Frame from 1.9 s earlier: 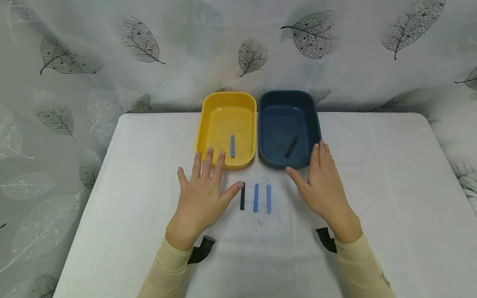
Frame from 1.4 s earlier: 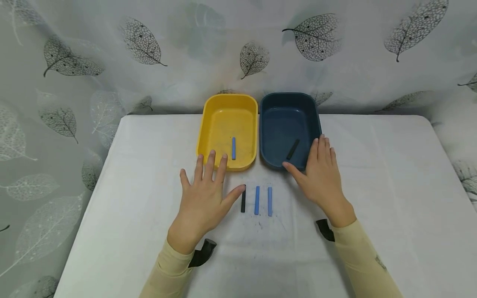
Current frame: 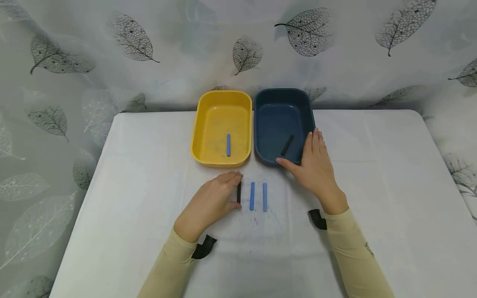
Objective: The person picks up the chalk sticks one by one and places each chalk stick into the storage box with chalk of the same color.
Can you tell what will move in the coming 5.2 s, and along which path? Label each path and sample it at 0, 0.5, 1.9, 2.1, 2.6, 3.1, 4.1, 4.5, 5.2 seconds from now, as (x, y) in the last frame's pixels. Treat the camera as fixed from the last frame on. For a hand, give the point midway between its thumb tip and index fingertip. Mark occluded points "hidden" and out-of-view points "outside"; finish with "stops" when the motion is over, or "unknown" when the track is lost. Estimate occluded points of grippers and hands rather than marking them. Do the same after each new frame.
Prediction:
black chalk stick: (238, 193) (239, 195) (260, 174) (260, 171) (261, 158) (264, 151) (264, 148) (281, 147) (281, 147)
left hand: (243, 191) (243, 195) (263, 175) (263, 170) (265, 156) (267, 149) (269, 148) (264, 149) (219, 145)

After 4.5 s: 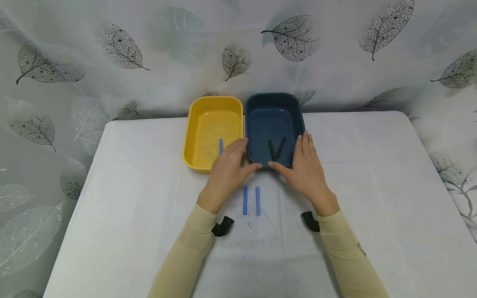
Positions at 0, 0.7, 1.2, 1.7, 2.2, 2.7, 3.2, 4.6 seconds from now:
left hand: (255, 153) (210, 150) (209, 149) unknown

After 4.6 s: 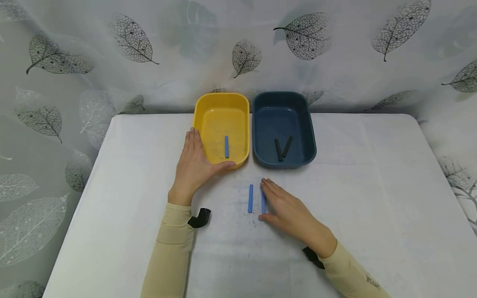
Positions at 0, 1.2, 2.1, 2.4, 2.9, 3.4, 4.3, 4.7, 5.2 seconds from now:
blue chalk stick: (263, 199) (260, 199) (258, 186) (258, 179) (256, 173) (253, 168) (247, 160) (244, 156) (242, 153)
right hand: (263, 201) (261, 200) (259, 189) (260, 179) (258, 173) (254, 168) (249, 159) (245, 154) (242, 152)

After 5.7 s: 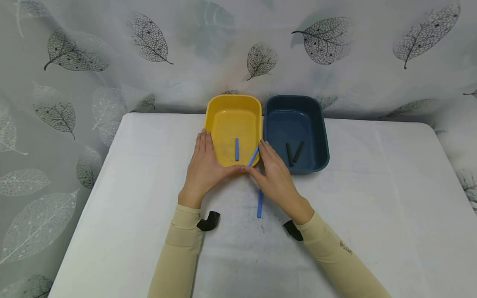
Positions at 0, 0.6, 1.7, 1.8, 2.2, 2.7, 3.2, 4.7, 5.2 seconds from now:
blue chalk stick: (253, 156) (253, 156) (220, 143) stops
blue chalk stick: (260, 204) (260, 204) (260, 204) (260, 204) (260, 204) (260, 204) (260, 203) (259, 191) (259, 184)
right hand: (254, 155) (254, 155) (259, 166) unknown

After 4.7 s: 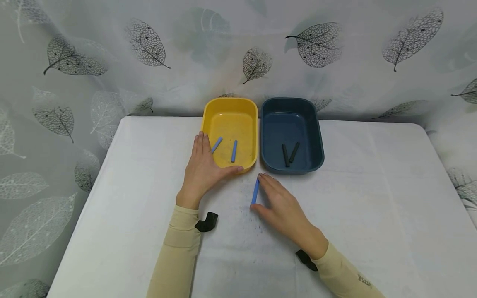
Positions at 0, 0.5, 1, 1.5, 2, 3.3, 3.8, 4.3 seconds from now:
blue chalk stick: (256, 191) (256, 184) (255, 176) (257, 169) (256, 164) (253, 155) stops
right hand: (257, 193) (258, 186) (257, 177) (259, 170) (258, 164) (255, 155) stops

